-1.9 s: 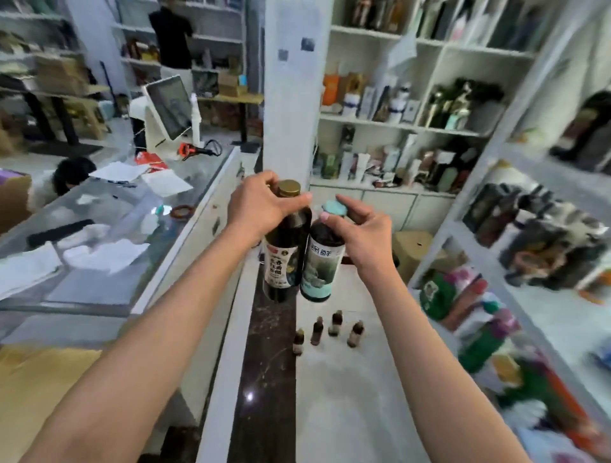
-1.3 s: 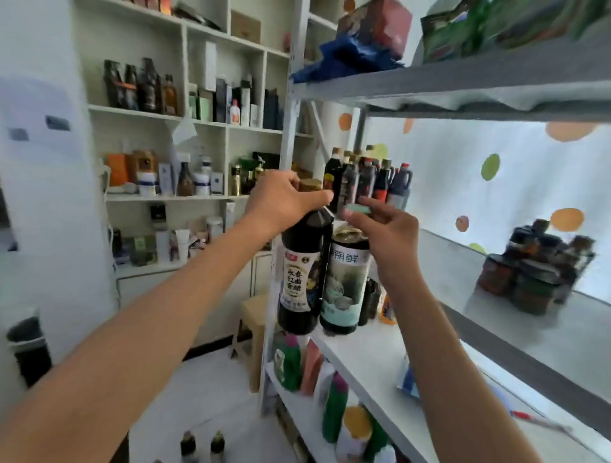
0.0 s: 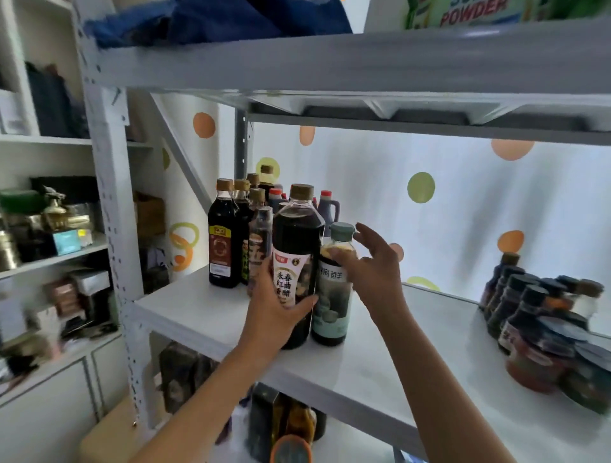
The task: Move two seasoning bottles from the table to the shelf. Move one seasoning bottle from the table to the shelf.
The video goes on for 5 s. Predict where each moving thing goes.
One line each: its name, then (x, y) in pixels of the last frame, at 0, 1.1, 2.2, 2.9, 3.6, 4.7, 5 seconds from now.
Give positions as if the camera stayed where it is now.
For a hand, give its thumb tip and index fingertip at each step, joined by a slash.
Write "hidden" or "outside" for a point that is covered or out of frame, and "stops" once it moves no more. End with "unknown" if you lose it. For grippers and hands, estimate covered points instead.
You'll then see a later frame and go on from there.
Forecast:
large dark vinegar bottle with gold cap: (295, 267) (299, 251) (314, 237) stops
bottle with green cap and pale green label: (333, 286) (329, 243) (335, 242) (335, 250) stops
left hand: (319, 298)/(281, 253) (314, 284)/(277, 269) (325, 276)/(289, 263) (312, 302)/(282, 276) outside unknown
right hand: (328, 250)/(348, 219) (315, 269)/(325, 262) (327, 280)/(324, 274) (340, 317)/(339, 316) outside unknown

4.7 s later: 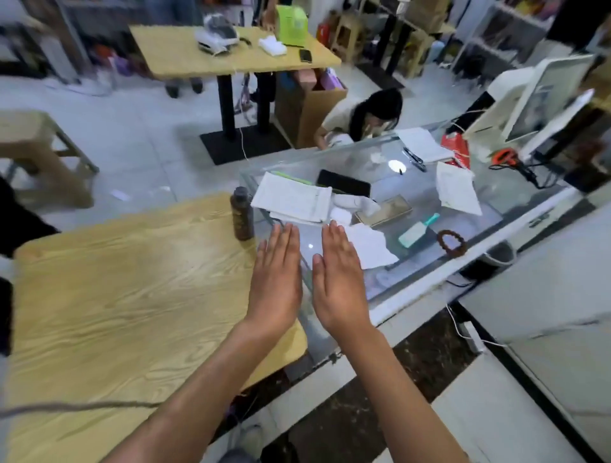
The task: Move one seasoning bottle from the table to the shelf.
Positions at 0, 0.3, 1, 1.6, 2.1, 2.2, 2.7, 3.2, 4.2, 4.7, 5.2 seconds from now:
dark bottle with gray cap and orange lettering: (243, 215) (243, 215) (233, 211) (251, 248) (404, 294) (484, 323) outside hidden hidden hidden hidden
left hand: (290, 259)/(289, 223) (220, 218)/(210, 201) (189, 207)/(180, 195) (219, 247)/(219, 236) (370, 278)/(376, 261) (432, 297)/(440, 280) outside unknown
right hand: (318, 254)/(327, 225) (247, 214)/(253, 195) (233, 196)/(232, 193) (255, 226)/(261, 209) (444, 276)/(472, 265) (533, 313)/(575, 306) unknown

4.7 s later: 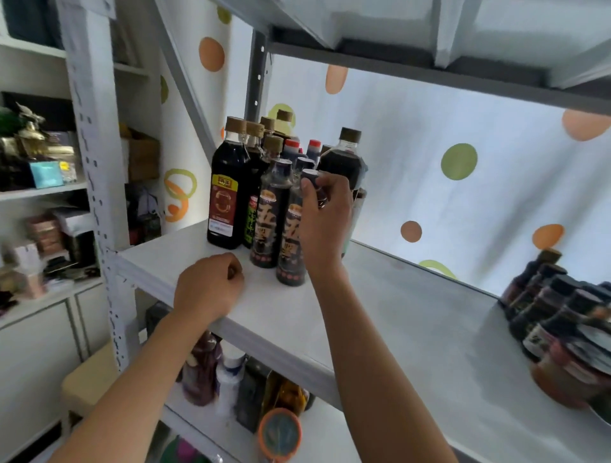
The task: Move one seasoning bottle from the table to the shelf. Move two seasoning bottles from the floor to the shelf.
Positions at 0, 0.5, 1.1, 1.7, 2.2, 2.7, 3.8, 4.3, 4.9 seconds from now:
left hand: (238, 268)/(238, 270) (234, 263)/(240, 261) outside unknown
right hand: (307, 180)/(317, 181) (305, 190)/(308, 195) (58, 370)/(60, 346) outside outside outside outside outside outside

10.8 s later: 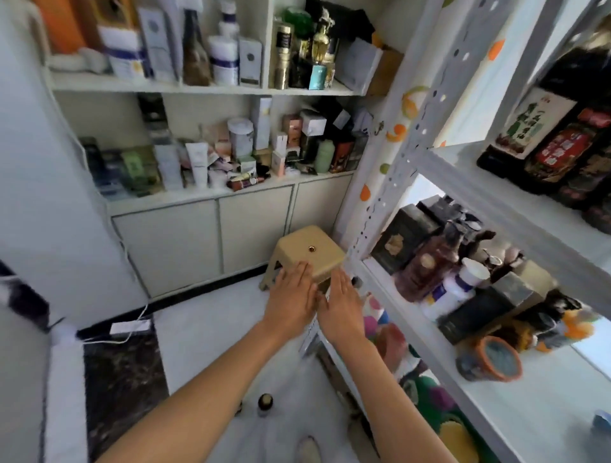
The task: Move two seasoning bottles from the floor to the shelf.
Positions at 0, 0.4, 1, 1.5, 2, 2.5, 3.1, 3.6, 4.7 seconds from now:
square soy sauce bottle with cream label: (238, 409) (238, 409) (238, 409) (238, 409) (236, 404) (258, 419) (264, 335) (300, 213) (587, 145)
round soy sauce bottle with white and red label: (264, 405) (264, 405) (264, 405) (264, 405) (259, 405) (268, 400) (289, 320) (339, 216) outside
left hand: (313, 283)/(308, 261) (261, 326)/(253, 308) (244, 381)/(234, 371) (241, 403)/(239, 389) (230, 410)/(231, 395) (252, 412)/(252, 408) (265, 328)/(264, 314) (324, 172)/(316, 143) outside
right hand: (322, 288)/(338, 265) (276, 332)/(284, 311) (261, 388)/(266, 369) (259, 397)/(265, 385) (263, 406)/(263, 400) (268, 400)/(273, 397) (290, 310)/(297, 311) (352, 176)/(360, 164) outside

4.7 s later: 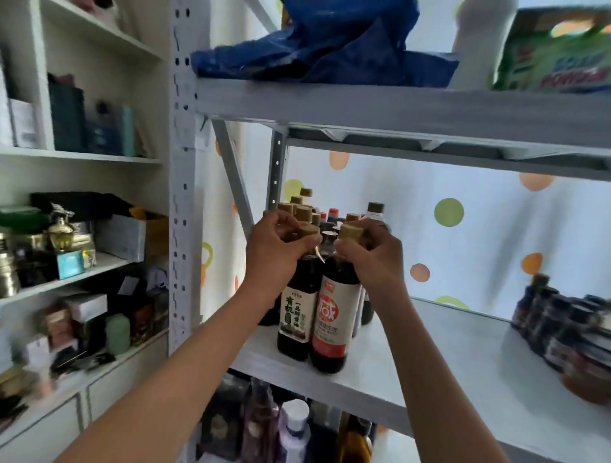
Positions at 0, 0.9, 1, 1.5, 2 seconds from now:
square soy sauce bottle with cream label: (301, 296) (311, 288) (316, 288) (323, 280) (322, 279)
round soy sauce bottle with white and red label: (336, 304) (347, 301) (353, 301) (389, 296) (382, 286)
left hand: (320, 239)/(298, 228) (318, 329)/(301, 299) (323, 329)/(306, 300) (326, 316)/(307, 290) (325, 317)/(303, 290)
right hand: (334, 243)/(342, 225) (326, 336)/(358, 311) (334, 337)/(363, 312) (372, 328)/(394, 306) (365, 318)/(384, 298)

